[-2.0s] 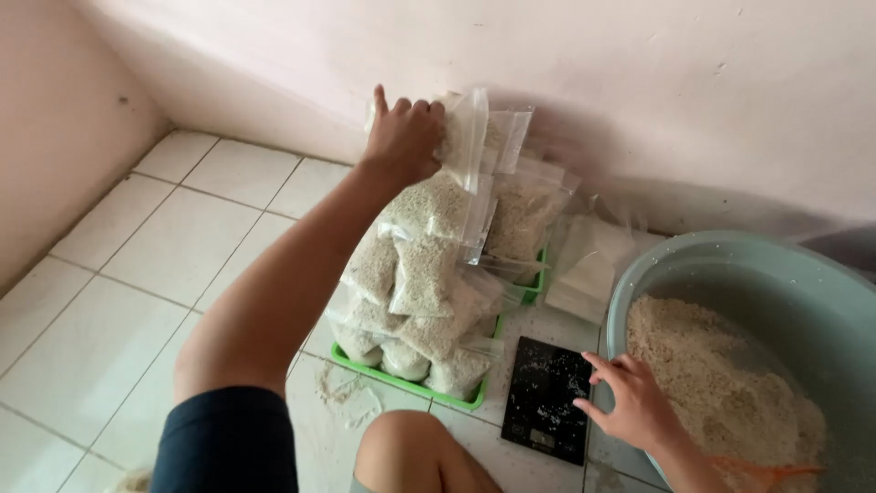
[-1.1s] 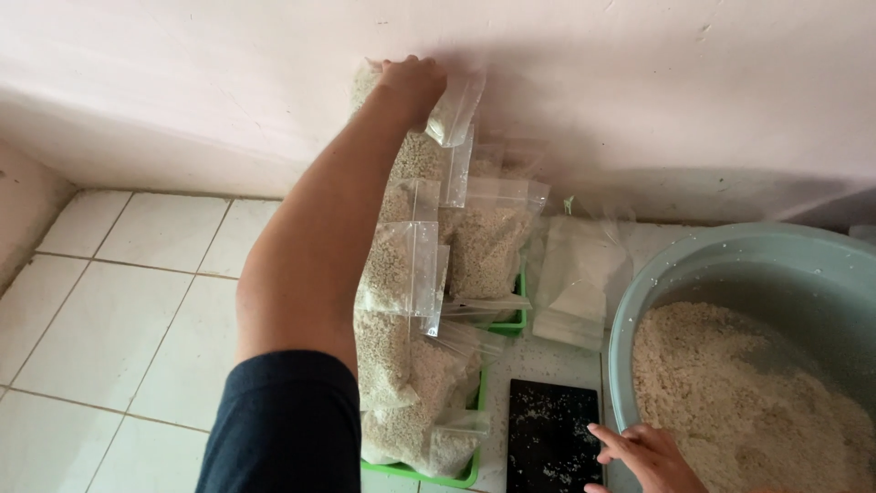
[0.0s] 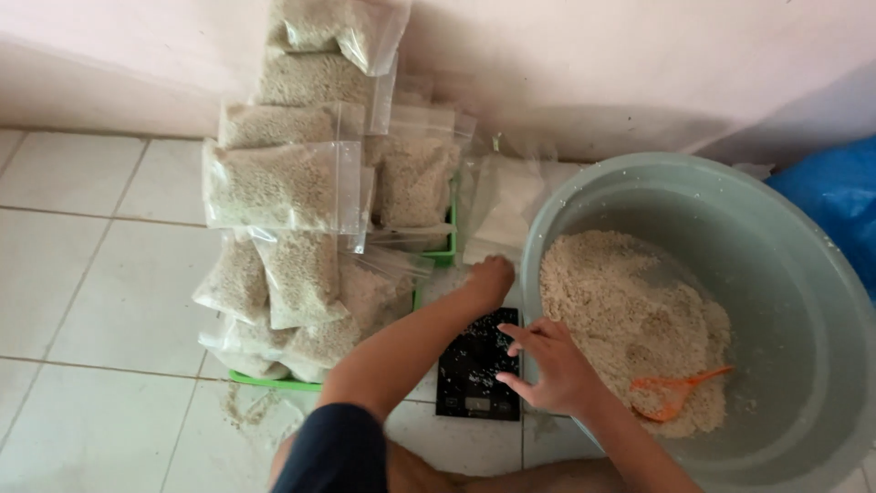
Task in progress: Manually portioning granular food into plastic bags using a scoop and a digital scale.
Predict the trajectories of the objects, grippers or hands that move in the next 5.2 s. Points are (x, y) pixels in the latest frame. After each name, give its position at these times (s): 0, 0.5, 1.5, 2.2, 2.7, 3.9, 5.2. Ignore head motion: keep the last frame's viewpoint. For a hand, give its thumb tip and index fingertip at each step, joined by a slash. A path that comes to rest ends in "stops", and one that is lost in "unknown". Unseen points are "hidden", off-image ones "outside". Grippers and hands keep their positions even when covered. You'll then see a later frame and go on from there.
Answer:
clear plastic zip bag: hidden hidden (487, 234) (505, 381) (483, 371) (481, 376) (491, 389)
left hand: (493, 283)/(497, 279) (509, 249)/(511, 245) (497, 267)/(498, 257) (504, 434)/(507, 428) (512, 394)/(452, 338) (521, 410)/(459, 345) (512, 413)/(470, 363)
right hand: (505, 377)/(501, 329) (500, 372)/(492, 324) (496, 364)/(494, 316) (531, 371)/(515, 360) (512, 394)/(511, 362) (494, 418)/(499, 360) (530, 388)/(538, 359)

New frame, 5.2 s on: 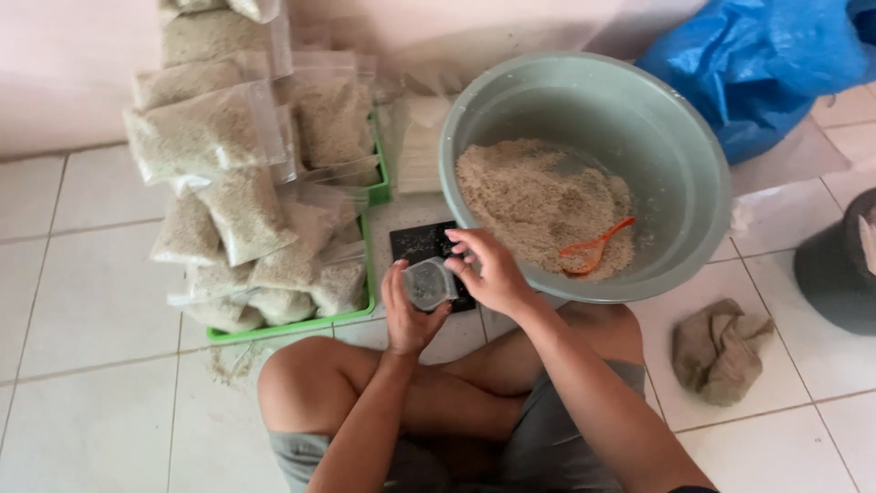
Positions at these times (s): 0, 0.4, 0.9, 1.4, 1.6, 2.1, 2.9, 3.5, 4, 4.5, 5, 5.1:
clear plastic zip bag: (428, 283) (414, 274) (553, 192) (518, 169) (502, 170) (510, 171) (533, 175) (537, 188) (537, 187) (519, 172) (519, 181) (521, 183)
orange plastic scoop: (593, 249) (593, 249) (576, 264) (583, 257) (582, 228) (544, 207) (582, 202) (585, 151) (558, 165) (581, 125) (579, 179) (565, 186)
left hand: (452, 300)/(405, 265) (442, 289)/(388, 261) (565, 225)/(537, 143) (537, 200)/(497, 141) (531, 193)/(478, 142) (533, 197)/(482, 144) (556, 210)/(512, 148) (549, 228)/(515, 161) (551, 218)/(512, 160) (534, 211)/(497, 157) stops
right hand: (448, 259)/(447, 233) (615, 236)/(597, 225) (592, 247)/(588, 239) (613, 249)/(606, 242) (616, 230)/(617, 237) (562, 209)/(562, 213) (598, 210)/(597, 211) (624, 162)/(623, 155) (592, 173)/(598, 183) (624, 147)/(619, 150) (606, 189)/(606, 196) (579, 192)/(586, 195)

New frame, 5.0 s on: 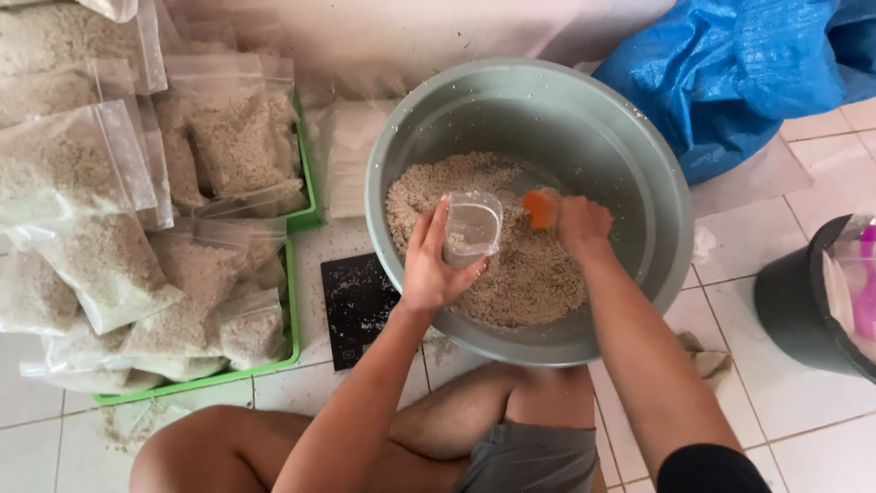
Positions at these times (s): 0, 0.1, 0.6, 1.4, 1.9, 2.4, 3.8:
orange plastic scoop: (543, 210) (527, 218) (522, 219) (520, 198) (505, 201) (554, 163) (567, 197)
right hand: (572, 223)/(572, 230) (543, 227)/(551, 228) (536, 226)/(538, 225) (562, 222)/(561, 210) (541, 226)/(553, 228) (588, 198)/(597, 192) (604, 222)/(604, 215)

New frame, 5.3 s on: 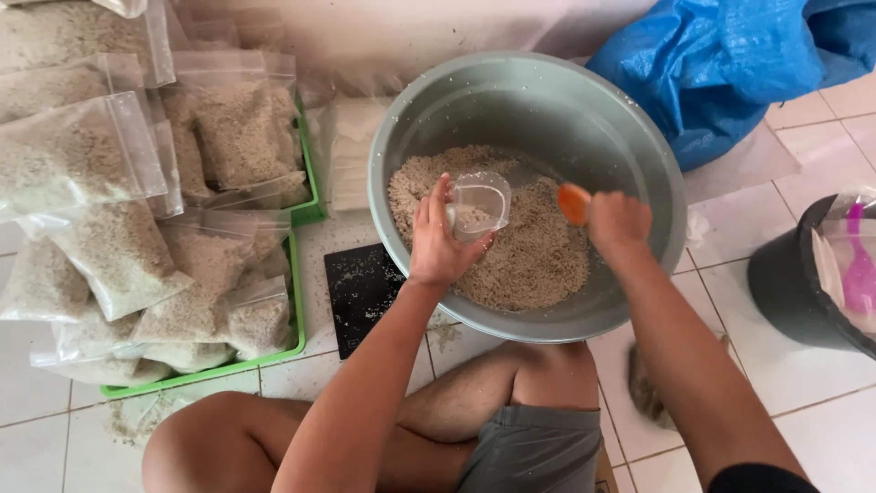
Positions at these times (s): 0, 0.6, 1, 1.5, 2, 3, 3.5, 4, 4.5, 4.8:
orange plastic scoop: (575, 204) (542, 240) (548, 180) (520, 177) (513, 182) (523, 237) (551, 176) (520, 181) (545, 240) (526, 268)
right hand: (598, 217)/(605, 224) (566, 243)/(567, 246) (583, 204)/(585, 197) (558, 203)/(557, 193) (554, 206)/(550, 198) (544, 241)/(544, 244) (586, 207)/(590, 193) (561, 212)/(559, 200) (576, 257)/(574, 260) (548, 270)/(563, 276)

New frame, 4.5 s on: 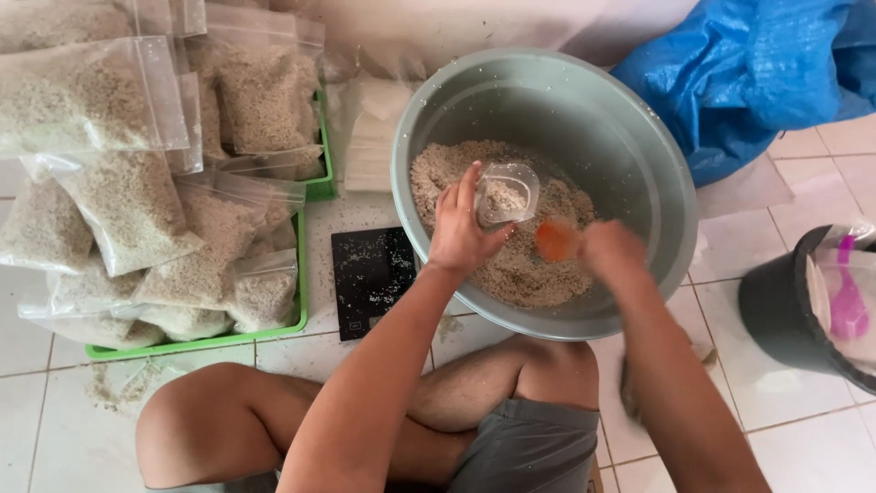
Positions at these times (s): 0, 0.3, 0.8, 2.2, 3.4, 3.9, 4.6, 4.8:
clear plastic zip bag: (505, 194) (506, 196) (506, 198) (510, 197) (508, 200) (515, 204) (563, 210) (543, 223)
orange plastic scoop: (560, 241) (539, 266) (598, 191) (584, 219) (549, 296) (558, 299) stops
left hand: (513, 230)/(476, 164) (512, 230)/(476, 164) (507, 234)/(476, 161) (518, 233)/(480, 164) (515, 235)/(480, 165) (514, 239)/(484, 171) (489, 207)/(486, 174) (508, 219)/(509, 201)
right hand: (590, 261)/(587, 263) (560, 271)/(573, 278) (631, 226)/(633, 216) (615, 244)/(610, 237) (564, 291)/(577, 298) (525, 237)/(539, 213) (611, 206)/(605, 206) (585, 220)/(585, 220)

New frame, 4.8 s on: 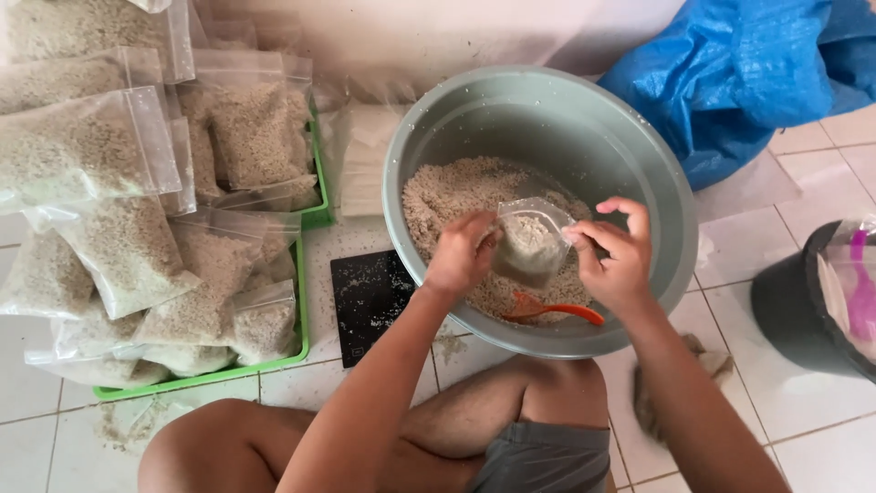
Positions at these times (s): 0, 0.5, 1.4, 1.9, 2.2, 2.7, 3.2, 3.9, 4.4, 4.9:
clear plastic zip bag: (531, 237) (544, 247) (530, 240) (460, 221) (372, 291) (372, 292) (376, 287) stops
left hand: (498, 235)/(497, 217) (516, 231)/(513, 224) (508, 219)/(505, 217) (414, 199)/(411, 193) (328, 287)/(322, 284) (345, 288)/(339, 287) (373, 306)/(359, 266) (377, 297)/(368, 265) (388, 310)/(370, 265) (391, 301)/(361, 251)
right hand: (571, 231)/(571, 231) (591, 246)/(590, 245) (561, 257)/(564, 248) (527, 200)/(525, 204) (414, 258)/(410, 264) (404, 272)/(405, 275) (413, 281)/(411, 274) (394, 306)/(397, 261) (394, 299)/(398, 262) (394, 298)/(398, 267)

